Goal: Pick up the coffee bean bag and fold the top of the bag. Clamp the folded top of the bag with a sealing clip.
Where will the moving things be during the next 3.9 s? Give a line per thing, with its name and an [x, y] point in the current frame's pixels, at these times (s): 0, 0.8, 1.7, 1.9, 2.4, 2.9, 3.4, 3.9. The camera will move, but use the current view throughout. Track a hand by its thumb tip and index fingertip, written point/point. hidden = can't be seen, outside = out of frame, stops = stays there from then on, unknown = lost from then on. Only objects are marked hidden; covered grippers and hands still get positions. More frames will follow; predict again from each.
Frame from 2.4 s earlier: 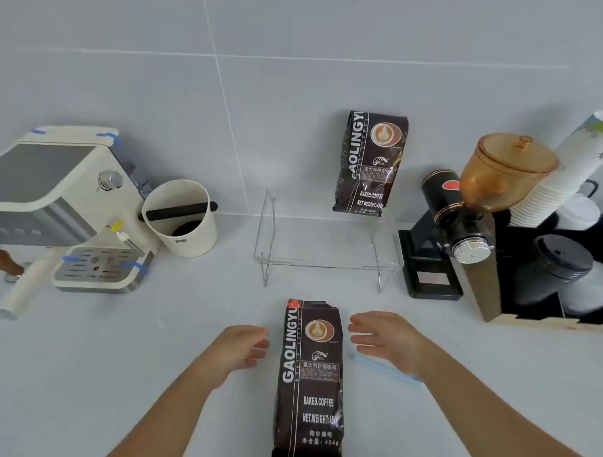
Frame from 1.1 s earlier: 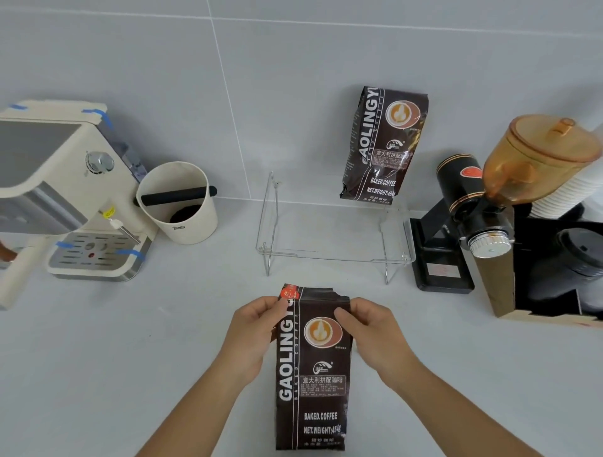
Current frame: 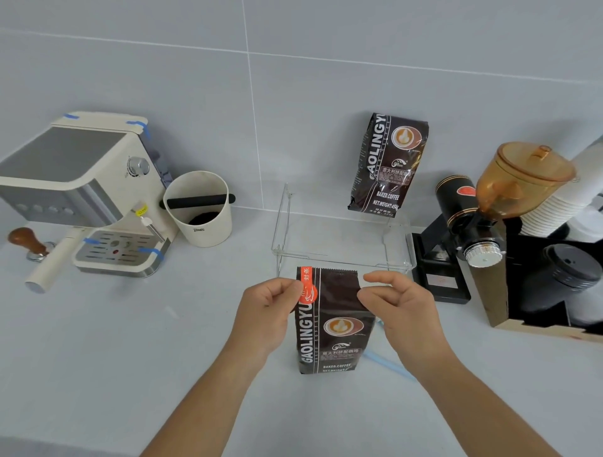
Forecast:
dark brown coffee bean bag: [332, 325] [332, 337] [334, 349] [331, 353] [334, 353] [332, 351] stops
light blue sealing clip: [386, 364] [386, 364] [386, 364] [386, 364] [386, 364] [386, 364] [404, 354] [424, 328]
left hand: [300, 284]/[310, 294] [309, 304]/[312, 286] [313, 330]/[323, 309] [310, 325]/[317, 318] [309, 326]/[317, 327] [303, 328]/[311, 327] [304, 326]/[312, 325] [302, 323]/[311, 321]
right hand: [361, 293]/[364, 281] [356, 308]/[348, 308] [352, 310]/[347, 313] [345, 339]/[339, 328] [366, 330]/[356, 324] [426, 360]/[422, 355] [426, 370]/[424, 378] [450, 340]/[445, 342]

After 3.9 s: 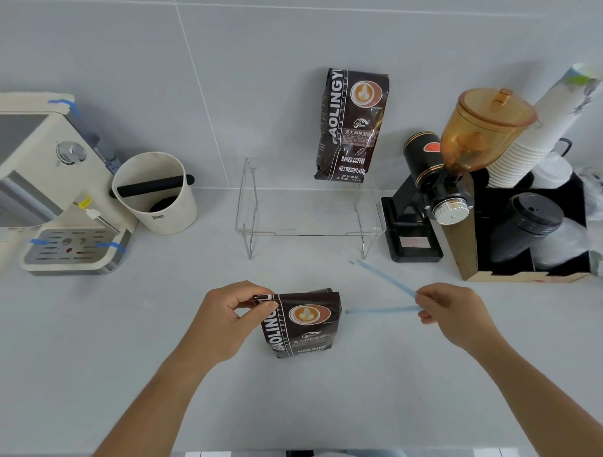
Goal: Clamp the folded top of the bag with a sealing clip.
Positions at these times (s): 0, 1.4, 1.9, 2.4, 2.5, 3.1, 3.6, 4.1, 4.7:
light blue sealing clip: [385, 295] [261, 303] [240, 307] [258, 311] [259, 312] [249, 321] [242, 324] stops
left hand: [269, 303]/[277, 300] [271, 299]/[278, 292] [266, 313]/[250, 275] [263, 306]/[241, 301] [264, 305]/[234, 303] [266, 313]/[235, 314] [260, 319]/[231, 314] [264, 316]/[233, 318] [256, 318]/[258, 292]
right hand: [421, 300]/[416, 302] [336, 312]/[329, 292] [339, 308]/[331, 296] [336, 305]/[329, 299] [337, 306]/[328, 301] [336, 306]/[332, 301] [330, 309]/[320, 294] [330, 311]/[327, 303] [322, 309]/[313, 293]

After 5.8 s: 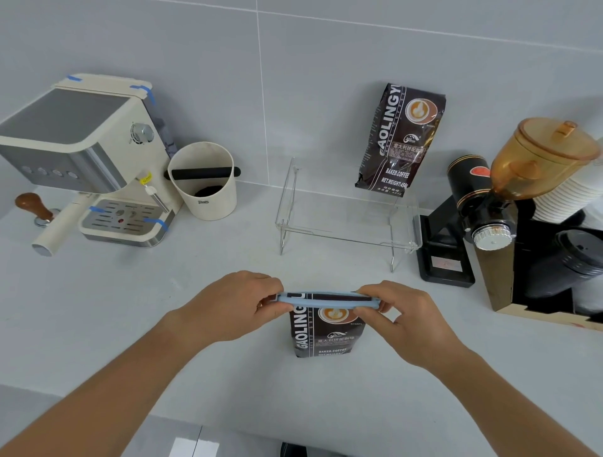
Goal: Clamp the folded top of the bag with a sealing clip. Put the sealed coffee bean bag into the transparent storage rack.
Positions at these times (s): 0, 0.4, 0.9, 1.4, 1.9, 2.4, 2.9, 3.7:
dark brown coffee bean bag: [326, 327] [327, 327] [325, 324] [332, 249] [344, 126] [331, 132] stops
light blue sealing clip: [328, 300] [327, 301] [326, 293] [334, 200] [349, 53] [335, 75] [337, 89] [336, 81]
left hand: [290, 302]/[271, 302] [298, 319]/[305, 302] [300, 338]/[297, 309] [300, 263]/[302, 236] [309, 137]/[314, 109] [312, 127]/[319, 112] [317, 132]/[321, 125] [313, 133]/[322, 119]
right hand: [358, 311]/[355, 298] [358, 327]/[352, 300] [353, 333]/[344, 329] [365, 258]/[352, 251] [375, 135]/[368, 120] [352, 137]/[345, 129] [353, 139]/[345, 138] [353, 144]/[344, 118]

